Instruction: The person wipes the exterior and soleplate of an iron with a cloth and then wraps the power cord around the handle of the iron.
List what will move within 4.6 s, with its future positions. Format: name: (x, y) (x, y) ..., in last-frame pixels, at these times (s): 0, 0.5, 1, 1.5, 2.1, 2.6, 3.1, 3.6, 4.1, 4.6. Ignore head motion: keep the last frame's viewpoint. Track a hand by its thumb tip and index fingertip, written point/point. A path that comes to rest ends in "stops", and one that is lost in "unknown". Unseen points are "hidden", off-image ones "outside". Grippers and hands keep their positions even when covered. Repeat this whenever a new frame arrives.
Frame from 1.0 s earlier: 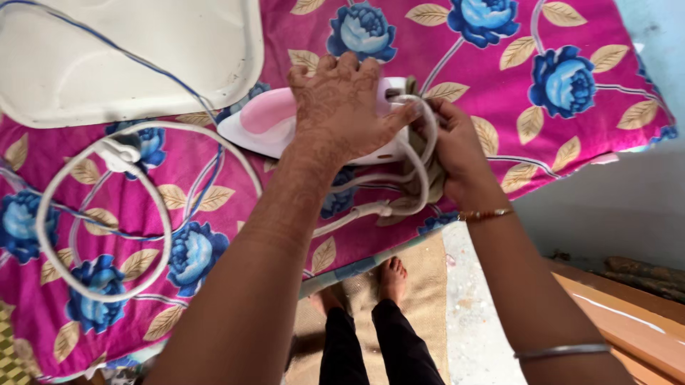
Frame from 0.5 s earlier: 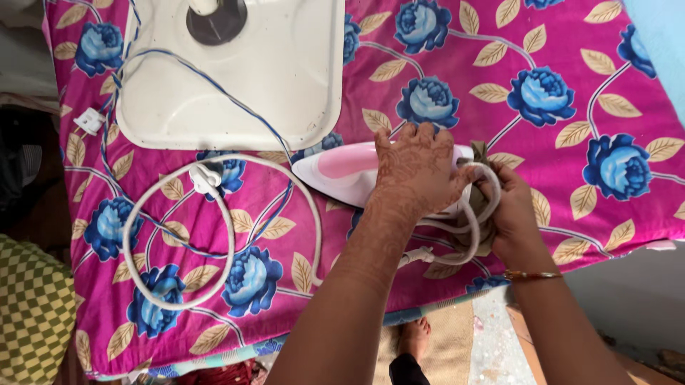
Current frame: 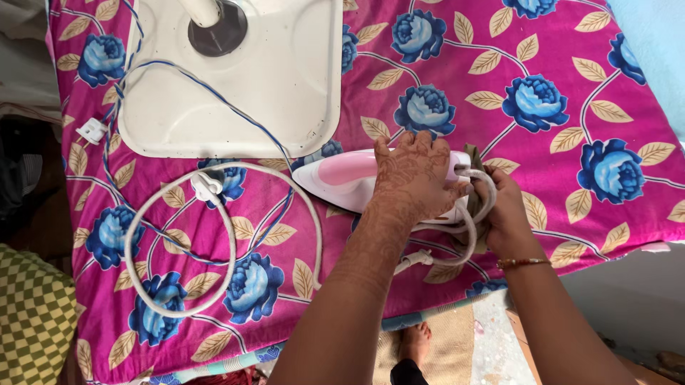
pink and white iron with cord: (385, 184) (386, 183) (386, 178) (385, 177) (384, 177) (386, 174) (389, 180) (387, 187) (404, 176) (397, 175)
olive-brown cloth: (475, 201) (478, 197) (475, 207) (478, 198) (480, 236) (474, 232) (460, 229) (461, 221) (438, 219) (417, 245)
left hand: (468, 191)/(439, 148) (467, 190)/(441, 147) (466, 190)/(440, 141) (467, 188)/(439, 141) (464, 187)/(437, 141) (469, 178)/(435, 141) (471, 162)/(435, 137) (447, 164)/(421, 139) (456, 140)/(418, 130) (451, 138)/(414, 130)
right hand: (477, 176)/(473, 166) (475, 173)/(475, 163) (473, 181)/(471, 169) (474, 175)/(469, 166) (474, 190)/(468, 175) (474, 190)/(468, 181) (475, 196)/(477, 187) (474, 181)/(477, 177) (446, 186)/(448, 169) (411, 226)/(414, 209)

